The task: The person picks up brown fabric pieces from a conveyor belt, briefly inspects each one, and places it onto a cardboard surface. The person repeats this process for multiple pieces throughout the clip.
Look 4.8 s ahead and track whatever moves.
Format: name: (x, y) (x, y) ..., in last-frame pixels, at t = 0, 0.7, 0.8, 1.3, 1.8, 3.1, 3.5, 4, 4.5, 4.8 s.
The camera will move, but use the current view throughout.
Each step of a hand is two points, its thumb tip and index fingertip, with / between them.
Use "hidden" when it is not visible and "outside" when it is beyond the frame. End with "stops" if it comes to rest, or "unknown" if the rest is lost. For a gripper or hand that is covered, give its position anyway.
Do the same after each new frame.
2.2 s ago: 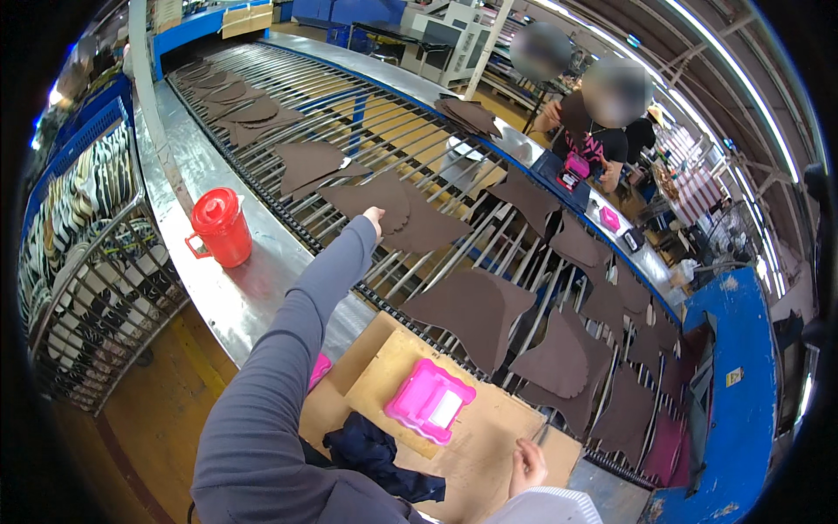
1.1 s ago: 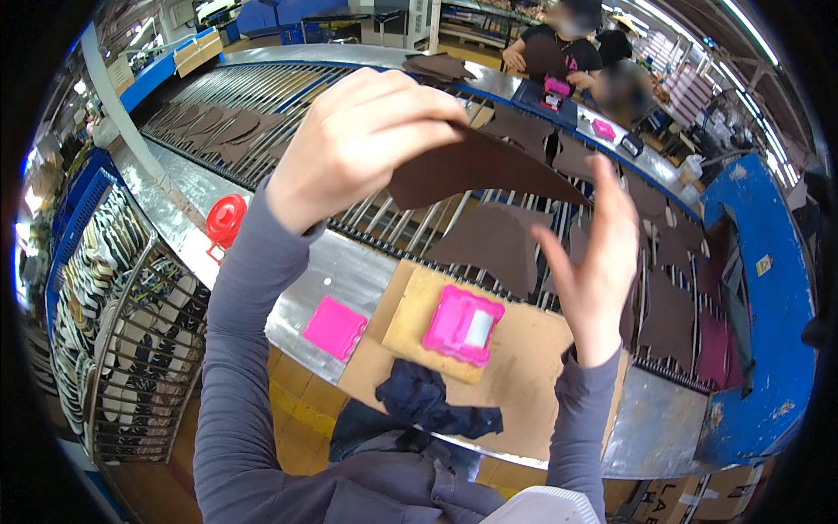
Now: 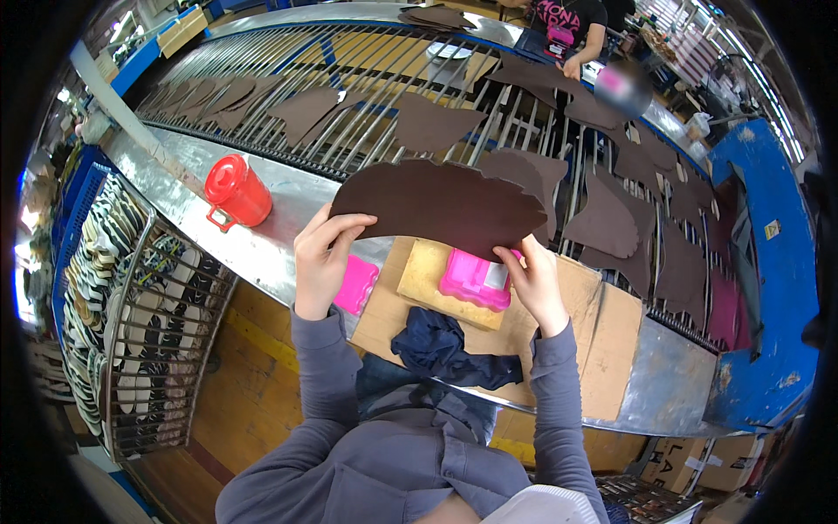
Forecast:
brown scalloped fabric piece: (439, 207) (567, 285) (582, 297) (688, 295) (573, 111) (538, 169) (559, 176) stops
brown scalloped fabric piece: (432, 124) (432, 124) (432, 124) (432, 124) (432, 124) (432, 124) (460, 125) (470, 28) (572, 153) (482, 192)
left hand: (358, 225)/(368, 217) (479, 260)/(499, 260) (497, 266)/(517, 270) (592, 283)/(614, 278) (520, 137)/(527, 114) (480, 170)/(484, 164) (429, 150)/(421, 144) (427, 58)/(448, 46) (415, 185)/(434, 185) (380, 198)/(396, 191)
right hand: (500, 252)/(503, 233) (562, 312)/(571, 303) (574, 323)/(584, 315) (719, 323)/(721, 294) (547, 219)/(568, 167) (551, 189)/(558, 178) (606, 243)/(608, 229) (616, 251)/(625, 225) (589, 215)/(593, 206) (530, 246)/(532, 223)

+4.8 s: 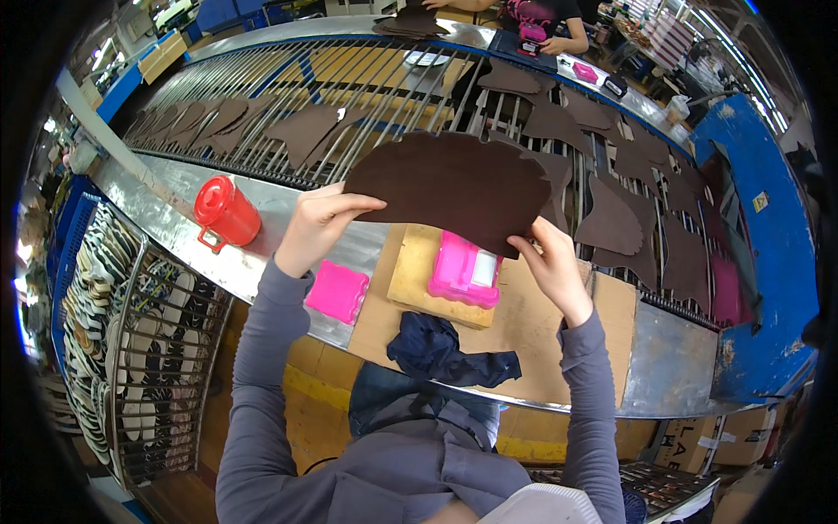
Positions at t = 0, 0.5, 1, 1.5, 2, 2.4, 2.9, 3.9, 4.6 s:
brown scalloped fabric piece: (452, 187) (419, 203) (518, 251) (615, 299) (616, 195) (529, 178) (512, 178) (536, 186) (536, 186)
brown scalloped fabric piece: (302, 132) (302, 132) (302, 132) (302, 132) (302, 132) (302, 132) (302, 132) (320, 135) (321, 83)
left hand: (362, 207)/(377, 199) (337, 222)/(351, 215) (426, 240)/(448, 235) (530, 271)/(555, 278) (380, 127)/(378, 101) (212, 245)/(207, 232) (213, 253)/(207, 244) (325, 165)/(303, 157) (316, 120)/(314, 107)
right hand: (514, 240)/(514, 217) (487, 248)/(487, 230) (539, 287)/(543, 276) (634, 331)/(639, 322) (639, 235)/(643, 233) (537, 210)/(542, 199) (520, 205)/(523, 198) (543, 338)/(544, 334) (553, 339)/(549, 337)

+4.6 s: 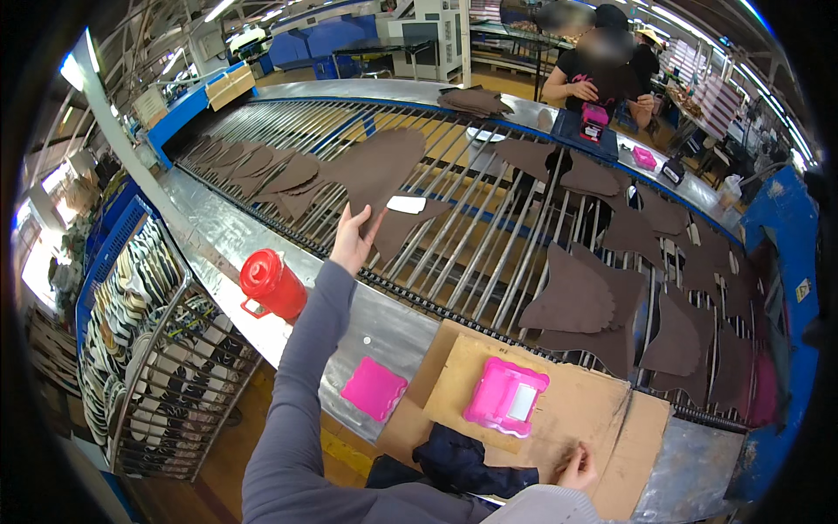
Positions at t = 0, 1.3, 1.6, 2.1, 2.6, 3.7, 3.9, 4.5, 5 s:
brown scalloped fabric piece: (376, 165) (484, 324) (463, 330) (461, 344) (526, 380) (686, 323) (614, 270) (506, 252) (514, 260)
left hand: (368, 208)/(367, 193) (380, 332)/(382, 316) (365, 335)/(374, 326) (364, 342)/(375, 333) (422, 355)/(441, 352) (611, 365)/(651, 341) (552, 292)/(575, 248) (491, 275)/(488, 255) (506, 285)/(499, 268)
right hand: (576, 450)/(573, 447) (554, 385)/(550, 374) (527, 381)/(519, 370) (523, 387)/(514, 376) (563, 411)/(554, 403) (728, 390)/(727, 378) (688, 344)/(695, 316) (569, 451)/(570, 439) (570, 451)/(572, 441)

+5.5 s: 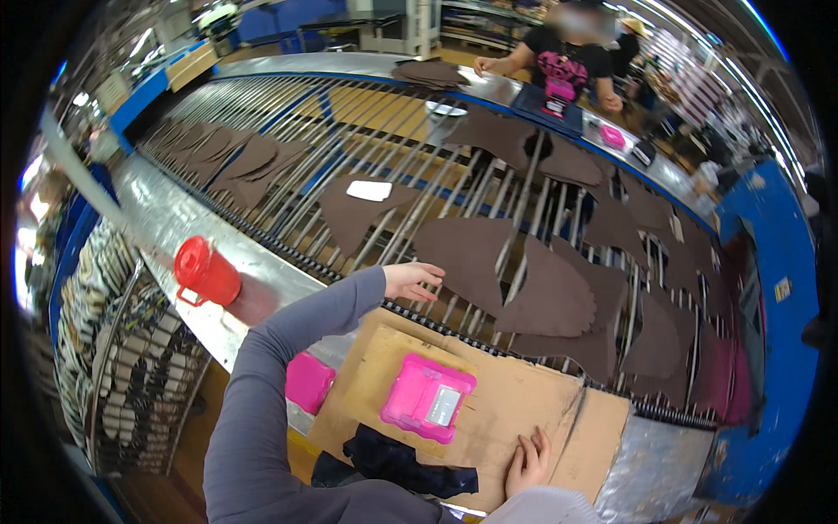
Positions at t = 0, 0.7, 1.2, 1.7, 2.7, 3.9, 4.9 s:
brown scalloped fabric piece: (359, 210) (372, 204) (375, 187) (406, 339) (350, 347) (367, 334) (515, 416)
white paper label: (369, 190) (369, 190) (392, 168) (465, 315) (595, 421) hidden (529, 439)
left hand: (440, 282)/(442, 274) (353, 215)/(347, 208) (347, 222)/(340, 198) (365, 349)/(378, 292) (268, 374)/(250, 337) (290, 333)/(295, 322) (414, 374)/(434, 375)
right hand: (521, 453)/(521, 442) (524, 455)/(525, 446) (530, 449)/(532, 441) (477, 348)/(551, 276) (587, 440)/(619, 414) (450, 384)/(428, 366) (529, 426)/(520, 418)

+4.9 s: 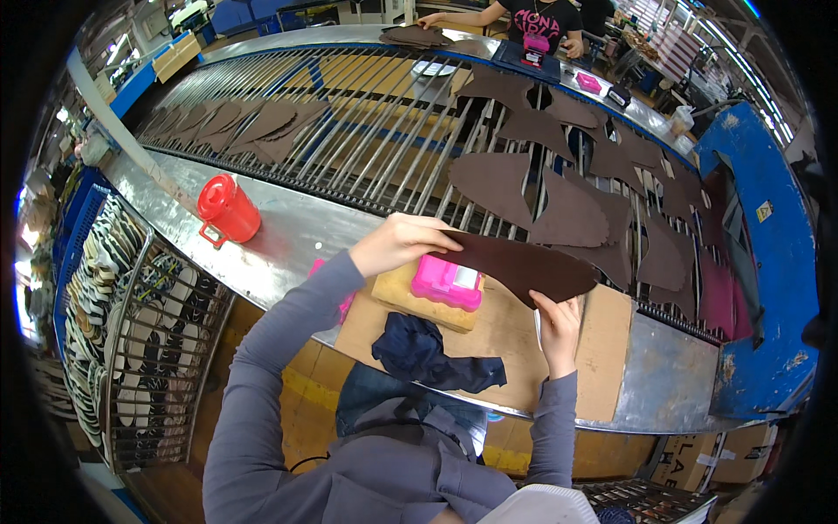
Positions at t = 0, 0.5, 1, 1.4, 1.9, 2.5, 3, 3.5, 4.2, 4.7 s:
brown scalloped fabric piece: (530, 269) (607, 275) (526, 156) (482, 190) (498, 181) stops
white paper label: (538, 330) (538, 330) (538, 330) (538, 330) (545, 328) (549, 329) (550, 180) (533, 171) (541, 174) (541, 174)
left hand: (436, 249)/(453, 246) (529, 299)/(557, 287) (465, 159)/(478, 156) (434, 200)/(444, 197) (345, 204)/(352, 193) (292, 260)/(290, 250) (289, 267)/(295, 269) stops
right hand: (543, 307)/(534, 294) (650, 338)/(645, 320) (571, 208)/(571, 186) (512, 230)/(514, 218) (548, 351)/(574, 327) (544, 354)/(564, 330) (565, 198)/(564, 180) (548, 179)/(541, 170) (545, 157)/(545, 138) (652, 278)/(640, 280)

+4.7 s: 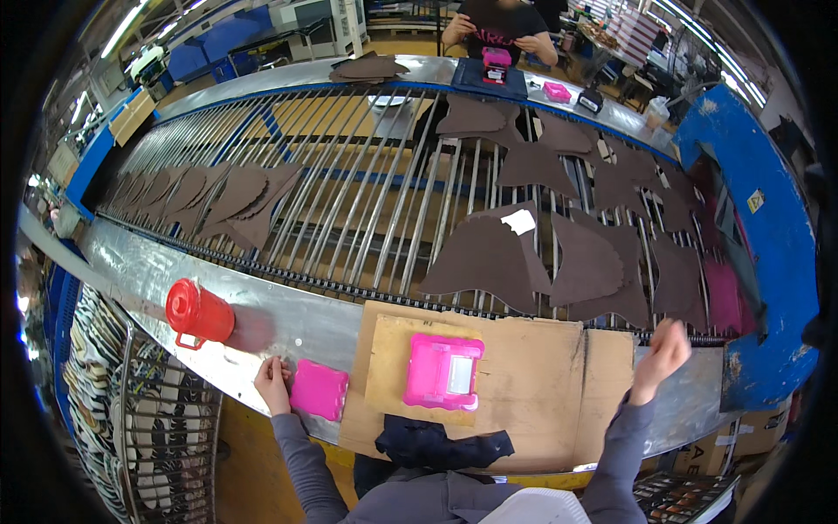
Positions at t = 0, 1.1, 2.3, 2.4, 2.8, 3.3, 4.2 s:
left hand: (275, 359)/(280, 357) (277, 347)/(282, 348) (278, 351)/(282, 352) (278, 348)/(282, 349) (279, 350)/(283, 350) (279, 353)/(283, 354) (294, 322)/(291, 311)
right hand: (654, 329)/(642, 331) (528, 369)/(527, 371) (530, 370)/(529, 371) (530, 369)/(530, 371) (517, 375)/(524, 380) (518, 378)/(524, 384) (488, 392)/(488, 383)

